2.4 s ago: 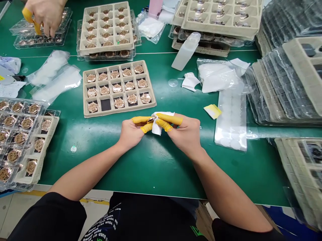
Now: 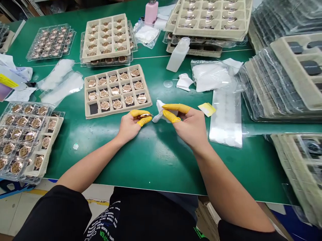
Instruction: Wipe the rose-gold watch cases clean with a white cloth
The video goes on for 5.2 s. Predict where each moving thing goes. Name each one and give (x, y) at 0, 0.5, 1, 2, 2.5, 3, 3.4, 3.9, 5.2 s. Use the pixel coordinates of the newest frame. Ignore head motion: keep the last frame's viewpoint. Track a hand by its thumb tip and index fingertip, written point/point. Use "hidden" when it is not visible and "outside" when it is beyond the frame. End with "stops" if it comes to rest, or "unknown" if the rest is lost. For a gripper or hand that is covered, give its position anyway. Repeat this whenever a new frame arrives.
white cleaning cloth: (159, 111) (154, 117) (157, 114) (153, 113) (159, 110) (154, 119) (159, 117) (161, 118) (183, 111)
rose-gold watch case: (145, 116) (146, 119) (147, 117) (143, 114) (147, 116) (145, 116) (147, 120) (142, 113) (92, 110)
left hand: (156, 120)/(152, 116) (149, 124)/(152, 118) (150, 123)/(151, 117) (149, 117)/(146, 113) (152, 123)/(150, 117) (154, 124)/(147, 116) (152, 125)/(152, 121) (148, 117)/(144, 114) (89, 97)/(85, 91)
right hand: (163, 114)/(161, 108) (161, 121)/(149, 116) (163, 120)/(152, 115) (155, 116)/(149, 112) (164, 117)/(155, 115) (151, 118)/(149, 116) (161, 121)/(150, 119) (161, 114)/(159, 117) (191, 106)/(193, 99)

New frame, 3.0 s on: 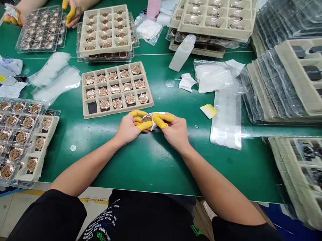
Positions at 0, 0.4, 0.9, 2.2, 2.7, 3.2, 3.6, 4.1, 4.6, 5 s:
white cleaning cloth: (156, 120) (162, 119) (163, 120) (186, 113) (180, 118) (180, 117) (166, 122) (167, 121) (167, 122) (163, 119)
rose-gold watch case: (147, 118) (150, 122) (145, 115) (90, 109) stops
rose-gold watch case: (140, 84) (140, 84) (140, 84) (140, 84) (146, 96) (153, 110) (159, 122) (158, 122) (157, 122) (156, 124)
left hand: (156, 126)/(149, 117) (154, 127)/(154, 122) (151, 119)/(146, 115) (87, 96)/(82, 89) (141, 88)/(139, 81) unknown
right hand: (153, 119)/(151, 117) (163, 122)/(153, 121) (165, 116)/(161, 119) (195, 108)/(197, 101) (185, 116)/(181, 110) (184, 115)/(181, 110) (171, 123)/(162, 119) (171, 122)/(162, 120) (174, 124)/(164, 122) (168, 125)/(158, 122)

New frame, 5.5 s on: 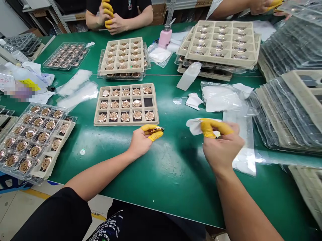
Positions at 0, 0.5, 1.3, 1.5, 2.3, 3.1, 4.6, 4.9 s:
white cleaning cloth: (195, 126) (175, 132) (177, 126) (176, 128) (173, 128) (173, 131) stops
rose-gold watch case: (157, 129) (145, 117) (157, 126) (162, 129) (162, 127) (162, 128) (162, 127) (165, 130)
left hand: (165, 136)/(161, 131) (155, 115)/(147, 110) (166, 132)/(159, 126) (165, 133)/(161, 128) (167, 130)/(159, 126) (168, 130)/(164, 122) (166, 130)/(157, 128) (171, 133)/(162, 131)
right hand: (201, 126)/(198, 124) (176, 129)/(175, 124) (174, 129)/(173, 124) (171, 132)/(169, 127) (176, 129)/(172, 127) (177, 128)/(176, 125) (168, 133)/(170, 126) (169, 129)/(169, 129)

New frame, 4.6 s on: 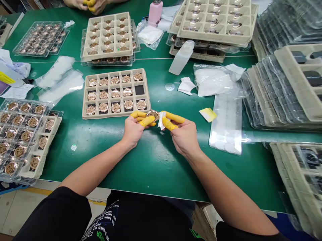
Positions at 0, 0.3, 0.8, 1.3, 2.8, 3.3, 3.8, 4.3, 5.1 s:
white cleaning cloth: (162, 120) (162, 121) (182, 113) (178, 123) (158, 126) (165, 118) (165, 116) (165, 115) (167, 120)
rose-gold watch case: (152, 116) (156, 119) (138, 84) (138, 91) stops
rose-gold watch case: (127, 92) (127, 92) hidden hidden (151, 128) (163, 114) (165, 112) (164, 111) (152, 122)
left hand: (157, 118)/(148, 117) (162, 121)/(153, 119) (139, 89)/(139, 83) unknown
right hand: (159, 122)/(161, 114) (160, 117)/(160, 118) (191, 109)/(190, 104) (178, 117)/(178, 111) (163, 126)/(157, 123) (166, 113)/(168, 111) (166, 111)/(167, 108) (166, 111)/(166, 108) (168, 119)/(170, 117)

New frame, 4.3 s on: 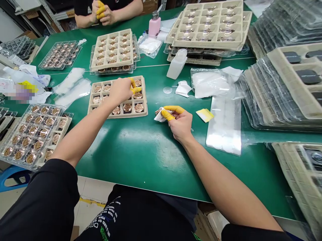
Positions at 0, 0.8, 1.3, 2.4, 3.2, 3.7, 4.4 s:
white cleaning cloth: (160, 116) (162, 119) (160, 120) (131, 110) (164, 120) (153, 124) (152, 125)
rose-gold watch case: (158, 112) (150, 123) hidden hidden (147, 121) (147, 125) (146, 123)
left hand: (140, 93)/(137, 93) (151, 126)/(151, 123) (128, 119)/(133, 112) (129, 120)/(135, 118) (147, 124)/(147, 121) (145, 127)/(149, 123) (148, 125)/(147, 122)
right hand: (161, 112)/(162, 109) (162, 119)/(165, 117) (160, 120)/(160, 117) (131, 107)/(128, 106) (167, 119)/(168, 114) (159, 125)/(150, 125) (158, 123)/(152, 121)

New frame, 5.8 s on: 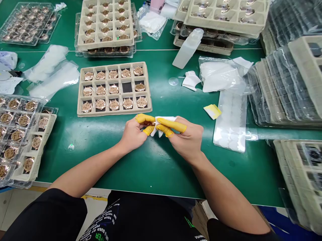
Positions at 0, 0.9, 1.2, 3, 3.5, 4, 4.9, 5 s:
white cleaning cloth: (160, 125) (161, 124) (160, 127) (178, 115) (179, 116) (163, 124) (171, 117) (169, 120)
rose-gold watch case: (150, 123) (152, 117) (155, 121) (126, 88) stops
rose-gold watch case: (114, 89) (114, 89) (114, 89) (114, 89) (112, 89) (154, 126) (156, 118) (155, 117)
left hand: (155, 127)/(156, 122) (158, 122)/(153, 115) (157, 126)/(157, 121) (116, 88)/(114, 84) (110, 90)/(108, 87) (160, 129)/(163, 127) (157, 123)/(155, 118) (157, 123)/(155, 118)
right hand: (164, 126)/(158, 121) (165, 121)/(161, 117) (160, 122)/(157, 119) (183, 112)/(183, 105) (183, 115)/(178, 109) (164, 125)/(156, 122) (173, 123)/(164, 121) (172, 122)/(164, 120)

